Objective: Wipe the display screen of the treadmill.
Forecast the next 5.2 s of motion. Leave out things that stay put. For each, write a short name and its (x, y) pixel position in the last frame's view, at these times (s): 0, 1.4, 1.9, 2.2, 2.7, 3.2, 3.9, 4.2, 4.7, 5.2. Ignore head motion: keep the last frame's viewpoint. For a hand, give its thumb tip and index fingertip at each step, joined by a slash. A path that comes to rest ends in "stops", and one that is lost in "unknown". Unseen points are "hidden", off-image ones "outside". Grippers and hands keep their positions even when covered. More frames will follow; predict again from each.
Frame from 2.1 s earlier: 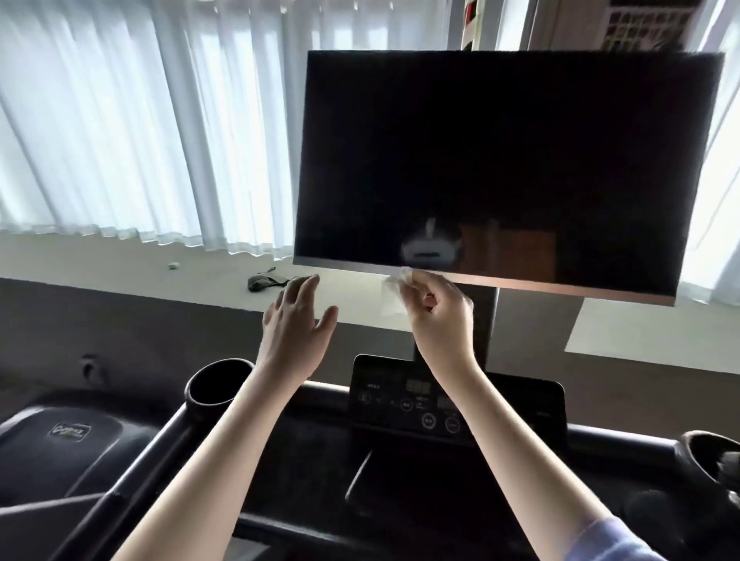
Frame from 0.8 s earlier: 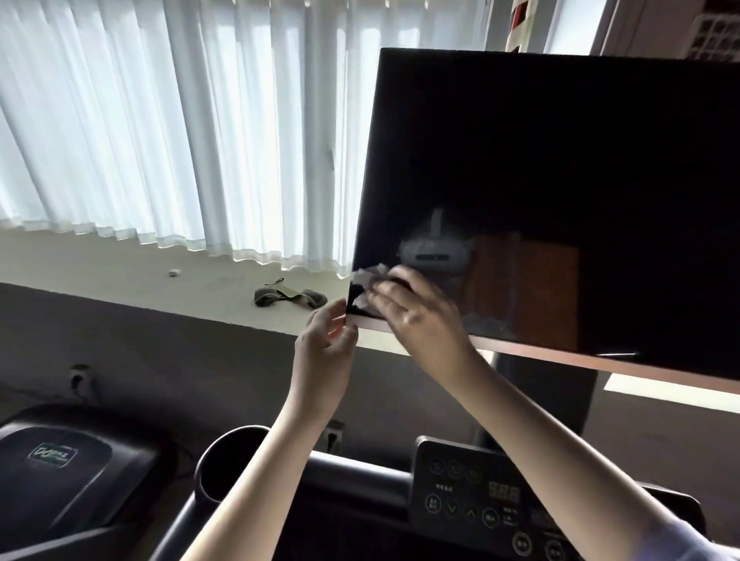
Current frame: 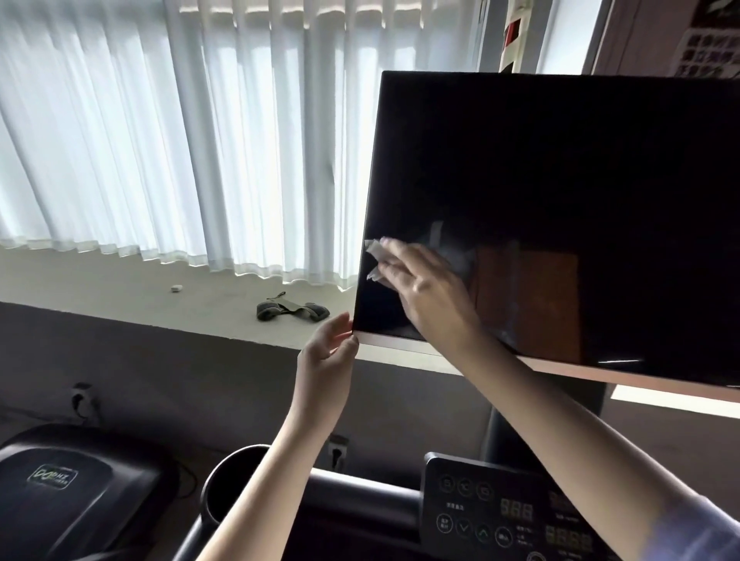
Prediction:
crumpled white wipe: (377, 258) (400, 176) (373, 194) (375, 171) (409, 91) (380, 95) (429, 103) (406, 149) (428, 172) (395, 255)
left hand: (351, 336)/(353, 309) (418, 324)/(354, 254) (420, 322)/(355, 255) (420, 321)/(357, 254) (411, 340)/(380, 274) (410, 339)/(379, 275) (408, 339)/(378, 277) (408, 339)/(378, 277) (407, 341)/(378, 277) (408, 334)/(364, 277)
right hand: (389, 272)/(382, 258) (400, 195)/(402, 178) (386, 214)/(379, 197) (389, 184)/(381, 173) (400, 104)/(408, 100) (381, 112)/(383, 105) (426, 117)/(426, 102) (413, 163)/(413, 149) (432, 191)/(421, 178) (440, 265)/(403, 257)

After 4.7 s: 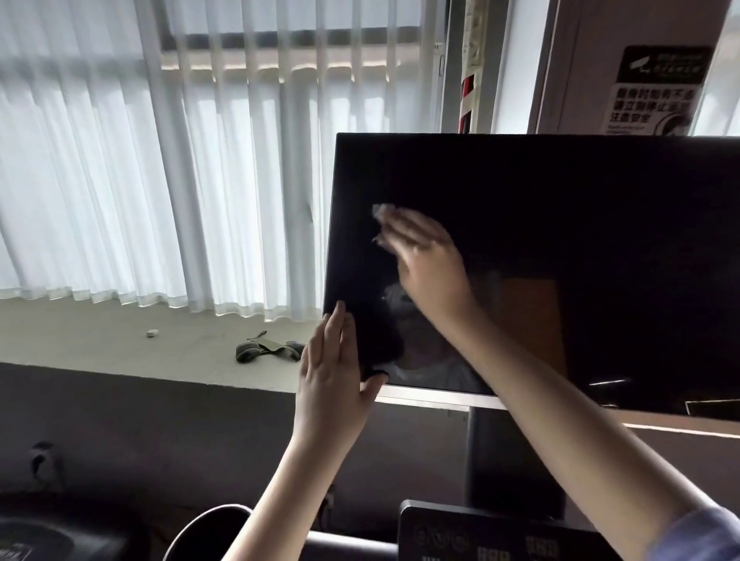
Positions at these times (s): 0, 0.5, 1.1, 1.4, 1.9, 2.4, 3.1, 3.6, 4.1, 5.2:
crumpled white wipe: (383, 222) (356, 300) (350, 360) (363, 366) (404, 326) (409, 282) (413, 214) (411, 183) (411, 140) (422, 188)
left hand: (375, 384)/(342, 322) (374, 377)/(328, 322) (368, 385)/(327, 319) (369, 388)/(328, 322) (375, 389)/(330, 327) (400, 378)/(350, 320) (406, 372)/(360, 318) stops
right hand: (387, 239)/(377, 227) (399, 309)/(365, 302) (379, 372)/(360, 365) (405, 381)/(375, 369) (444, 339)/(413, 328) (442, 308)/(414, 290) (430, 241)/(415, 225) (430, 200)/(416, 188) (410, 145)/(413, 122) (433, 210)/(423, 192)

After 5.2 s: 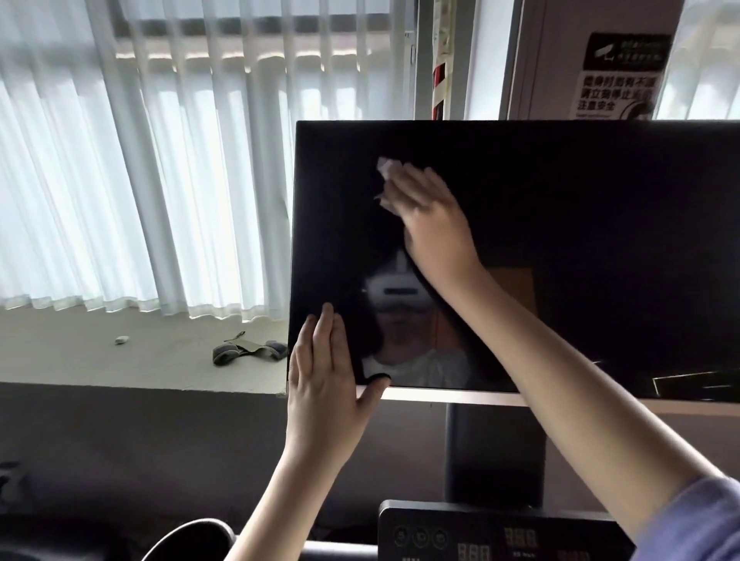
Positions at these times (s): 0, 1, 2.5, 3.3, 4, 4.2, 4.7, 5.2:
crumpled white wipe: (388, 178) (379, 267) (400, 361) (400, 308) (417, 217) (410, 205) (430, 134) (426, 143)
left hand: (380, 373)/(333, 317) (380, 373)/(332, 317) (377, 390)/(331, 323) (399, 392)/(363, 318) (407, 383)/(362, 319) (409, 382)/(362, 319) stops
right hand: (400, 201)/(391, 182) (395, 278)/(386, 273) (420, 379)/(401, 373) (428, 318)/(405, 309) (420, 231)/(415, 223) (413, 219)/(410, 208) (423, 142)/(430, 135) (424, 156)/(424, 134)

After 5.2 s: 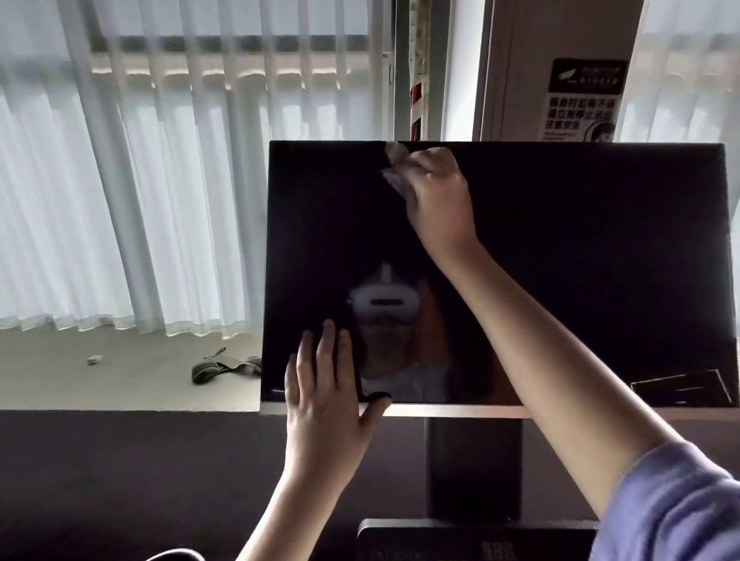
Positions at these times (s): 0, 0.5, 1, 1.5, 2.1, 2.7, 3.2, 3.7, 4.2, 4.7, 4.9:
crumpled white wipe: (397, 163) (446, 167) (395, 243) (413, 274) (387, 371) (436, 358) (439, 371) (472, 307) (475, 269) (450, 263) (472, 232)
left hand: (384, 392)/(337, 337) (383, 393)/(338, 339) (384, 393)/(337, 339) (380, 397)/(336, 340) (389, 388)/(336, 339) (380, 395)/(335, 338) (433, 390)/(376, 331) (426, 402)/(373, 332) (428, 403)/(375, 336) (424, 409)/(374, 338) (422, 408)/(374, 338)
right hand: (395, 175)/(394, 154) (440, 173)/(446, 166) (405, 261)/(394, 256) (423, 290)/(414, 285) (410, 382)/(389, 376) (454, 374)/(435, 367) (459, 382)/(442, 376) (478, 321)/(470, 313) (477, 283)/(467, 277) (451, 280)/(444, 277) (468, 243)/(462, 239)

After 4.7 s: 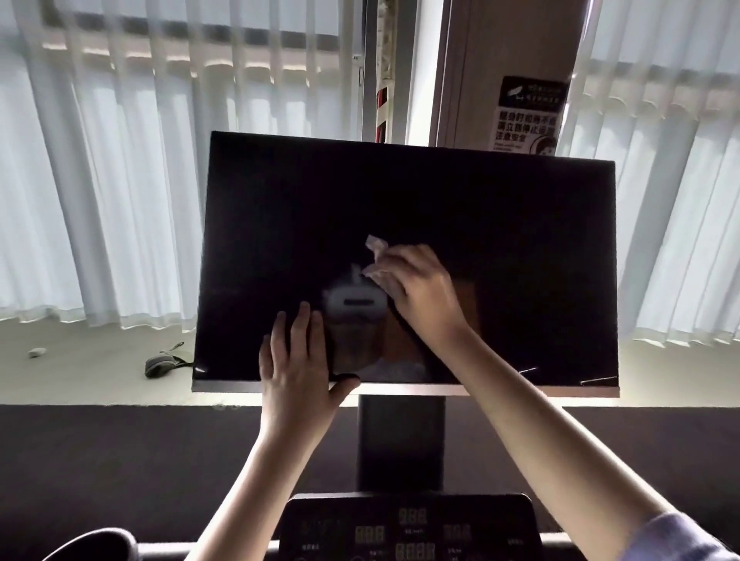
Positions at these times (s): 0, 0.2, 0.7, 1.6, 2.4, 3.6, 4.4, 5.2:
crumpled white wipe: (376, 253) (398, 226) (375, 217) (414, 146) (396, 217) (423, 298) (425, 349) (425, 332)
left hand: (352, 389)/(308, 323) (350, 388)/(308, 323) (359, 388)/(309, 324) (357, 387)/(308, 322) (371, 391)/(337, 325) (371, 389)/(337, 324) (369, 390)/(335, 325) (407, 388)/(376, 319)
right hand: (377, 270)/(371, 266) (394, 236)/(389, 232) (372, 228)/(369, 222) (405, 146)/(413, 148) (401, 226)/(394, 225) (425, 311)/(415, 306) (437, 364)/(422, 352) (435, 338)/(421, 336)

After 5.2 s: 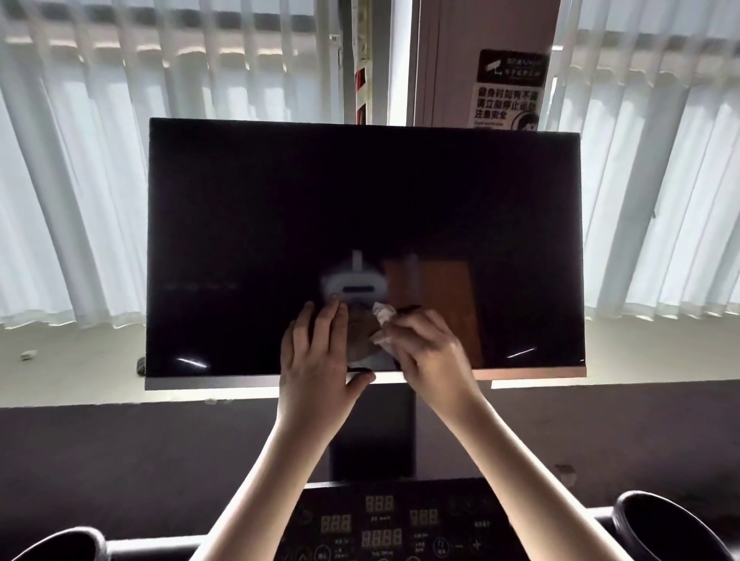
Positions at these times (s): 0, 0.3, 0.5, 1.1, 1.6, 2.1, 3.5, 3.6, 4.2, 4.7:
crumpled white wipe: (383, 320) (379, 283) (430, 239) (415, 198) (404, 148) (437, 129) (463, 221) (457, 237) (457, 301) (460, 328)
left hand: (370, 378)/(335, 310) (368, 380)/(334, 312) (367, 381)/(333, 311) (381, 380)/(334, 315) (381, 381)/(335, 317) (381, 380)/(335, 317) (391, 377)/(372, 321) stops
right hand: (391, 326)/(380, 325) (387, 297)/(376, 287) (430, 252)/(427, 244) (414, 206)/(409, 206) (397, 158)/(405, 145) (428, 133)/(436, 133) (461, 228)/(456, 227) (454, 247)/(450, 241) (458, 313)/(449, 308) (456, 345)/(447, 336)

